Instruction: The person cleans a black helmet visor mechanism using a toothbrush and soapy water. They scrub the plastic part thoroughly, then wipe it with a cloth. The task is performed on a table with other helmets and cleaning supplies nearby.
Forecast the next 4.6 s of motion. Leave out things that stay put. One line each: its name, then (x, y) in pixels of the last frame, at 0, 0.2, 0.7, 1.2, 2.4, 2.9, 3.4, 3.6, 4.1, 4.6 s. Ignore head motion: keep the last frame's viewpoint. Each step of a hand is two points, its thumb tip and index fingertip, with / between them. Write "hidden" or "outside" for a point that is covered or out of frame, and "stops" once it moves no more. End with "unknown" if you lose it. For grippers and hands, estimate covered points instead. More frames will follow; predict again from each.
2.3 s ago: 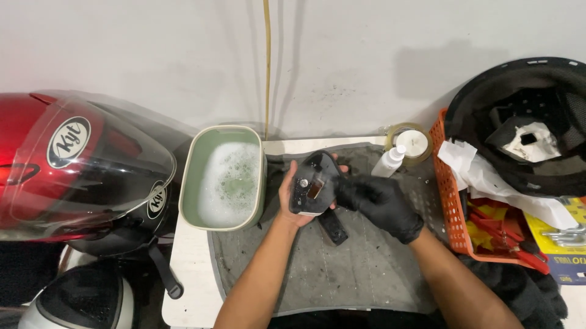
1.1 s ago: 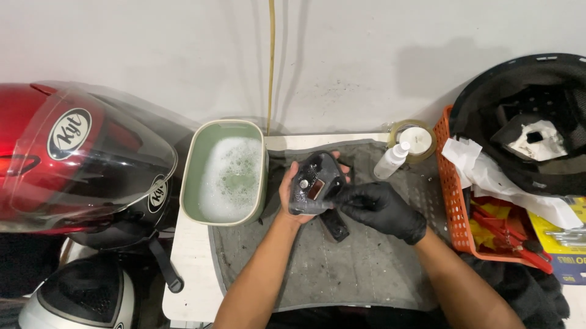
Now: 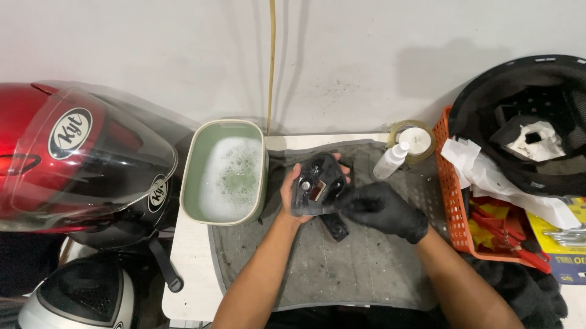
black helmet visor mechanism: (318, 185) (318, 185) (312, 182) (312, 181) (317, 173) (323, 175) (323, 175) (323, 175) (323, 175) (310, 166)
toothbrush: (326, 209) (328, 194) (335, 178) (336, 173) (340, 188) (338, 195) (338, 196) (338, 195) (338, 196) (327, 191)
small white spray bottle: (391, 161) (391, 161) (391, 161) (391, 161) (395, 165) (379, 188) (381, 188) (382, 190) stops
left hand: (298, 163)/(339, 154) (298, 163)/(339, 153) (291, 164)/(333, 152) (291, 164)/(329, 149) (305, 170)/(309, 142) (312, 171)/(315, 143) (313, 172)/(316, 143) (313, 172)/(316, 143) (312, 171)/(315, 143) (298, 169)/(295, 139)
right hand: (340, 206)/(336, 193) (341, 203)/(338, 191) (347, 188)/(346, 175) (351, 182)/(350, 169) (378, 165)/(380, 155) (369, 164)/(365, 185) (373, 162)/(367, 186) (372, 166)/(365, 186) (373, 168)/(361, 179) (368, 169)/(368, 194)

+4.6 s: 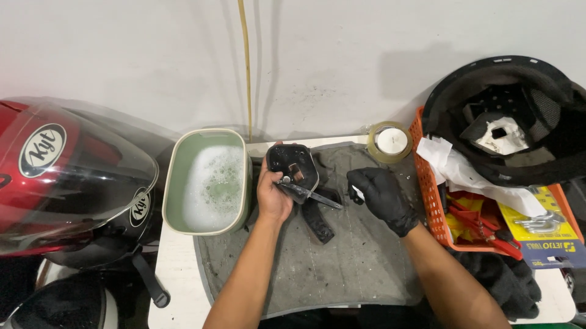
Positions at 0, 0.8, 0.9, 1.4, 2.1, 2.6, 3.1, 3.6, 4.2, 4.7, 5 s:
black helmet visor mechanism: (293, 171) (292, 171) (292, 171) (292, 173) (297, 173) (315, 177) (348, 169) (315, 179) (302, 190) stops
toothbrush: (311, 195) (310, 194) (310, 194) (307, 199) (311, 199) (312, 162) (319, 163) (325, 164) (325, 180) (320, 199) (324, 185)
small white spray bottle: (359, 193) (361, 201) (363, 196) (369, 195) (366, 166) stops
left hand: (282, 174)/(277, 145) (281, 176)/(277, 145) (280, 176)/(277, 145) (276, 173)/(278, 154) (283, 172)/(281, 155) (295, 159)/(299, 153) (312, 157)/(326, 151) (295, 160)/(310, 163) (269, 157)/(300, 161) (280, 157)/(303, 160) (292, 168)/(302, 164)
right hand: (348, 171)/(350, 195) (345, 179)/(356, 203) (348, 176)/(358, 200) (354, 175)/(350, 192) (357, 160)/(379, 132) (335, 190)/(330, 172) (268, 173)/(277, 171) (342, 165)/(340, 161) (331, 191)/(327, 178) (330, 200)/(323, 183) (330, 200)/(327, 185)

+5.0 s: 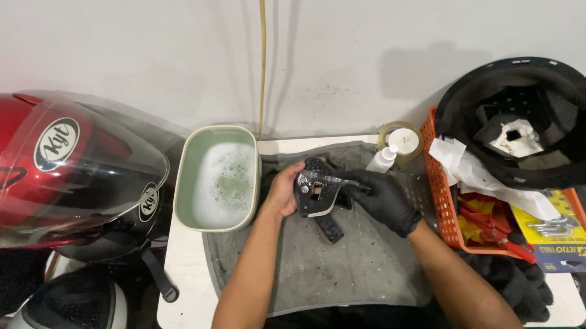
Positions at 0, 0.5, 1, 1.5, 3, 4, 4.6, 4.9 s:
toothbrush: (337, 181) (335, 183) (334, 191) (332, 204) (337, 191) (329, 190) (336, 176) (331, 183)
left hand: (304, 163)/(314, 159) (301, 163)/(312, 166) (306, 167)/(315, 169) (306, 166)/(314, 165) (311, 168)/(315, 162) (293, 158)/(303, 163) (268, 154)/(307, 158) (271, 153)/(315, 156)
right hand: (343, 195)/(340, 180) (342, 196)/(337, 182) (346, 200)/(339, 184) (338, 203)/(334, 188) (351, 205)/(344, 187) (348, 193)/(345, 178) (343, 191)/(341, 176) (347, 188)/(345, 174)

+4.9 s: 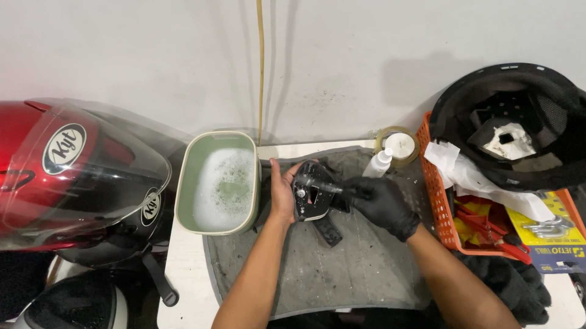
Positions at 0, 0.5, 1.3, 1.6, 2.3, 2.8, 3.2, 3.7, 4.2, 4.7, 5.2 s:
toothbrush: (330, 186) (329, 190) (333, 179) (326, 195) (328, 202) (329, 205) (332, 192) (328, 193) (335, 178) (338, 181) (329, 192)
left hand: (270, 157)/(313, 160) (267, 161)/(317, 161) (260, 163)/(317, 157) (259, 164)/(318, 158) (300, 153)/(314, 163) (302, 155)/(309, 159) (292, 161)/(306, 154) (296, 155)/(309, 162) (281, 157)/(314, 155) (275, 158)/(316, 157) (274, 159)/(314, 158)
right hand: (345, 192)/(343, 178) (338, 192)/(336, 182) (341, 191)/(339, 178) (344, 197)/(339, 180) (339, 207)/(335, 198) (342, 205)/(341, 192) (345, 195)/(342, 182) (346, 197)/(343, 180) (346, 191)/(342, 176) (346, 185)/(344, 175) (342, 192)/(338, 180)

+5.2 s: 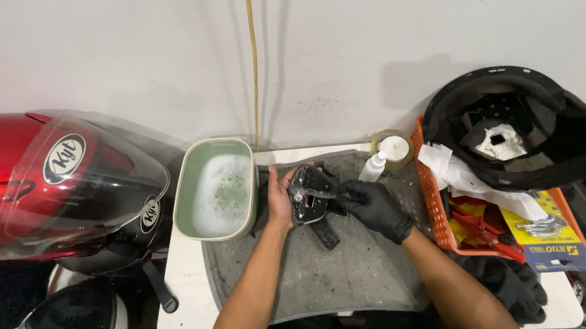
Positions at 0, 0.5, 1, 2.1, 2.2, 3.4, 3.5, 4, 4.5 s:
toothbrush: (325, 195) (326, 190) (325, 215) (323, 193) (329, 177) (323, 195) (330, 180) stops
left hand: (271, 163)/(310, 162) (254, 172)/(312, 162) (272, 165)/(312, 161) (271, 164)/(307, 157) (272, 164)/(308, 158) (268, 167)/(311, 161) (268, 166)/(311, 160) (264, 168)/(312, 162) (260, 168)/(316, 162)
right hand: (338, 195)/(334, 183) (338, 203)/(334, 187) (339, 213)/(333, 197) (340, 196)/(338, 184) (343, 191)/(340, 178) (341, 199)/(336, 183) (341, 195)/(337, 178) stops

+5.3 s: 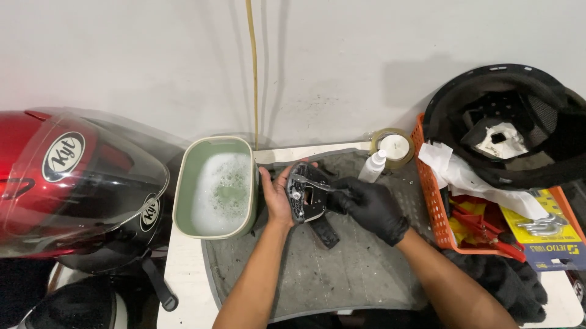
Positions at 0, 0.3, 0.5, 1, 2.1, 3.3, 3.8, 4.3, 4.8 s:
toothbrush: (323, 187) (324, 179) (331, 170) (325, 192) (333, 194) (325, 213) (325, 208) (326, 204) (324, 194)
left hand: (256, 169)/(307, 158) (254, 170)/(303, 157) (255, 170)/(305, 158) (256, 170)/(313, 160) (252, 170)/(319, 163) (297, 169)/(313, 162) (291, 165)/(305, 157) stops
right hand: (338, 194)/(335, 179) (338, 187)/(337, 177) (343, 182)/(344, 172) (334, 197)/(333, 185) (334, 205)/(331, 190) (338, 213)/(334, 203) (340, 207)/(336, 194) (340, 208)/(338, 198) (339, 203)/(334, 191)

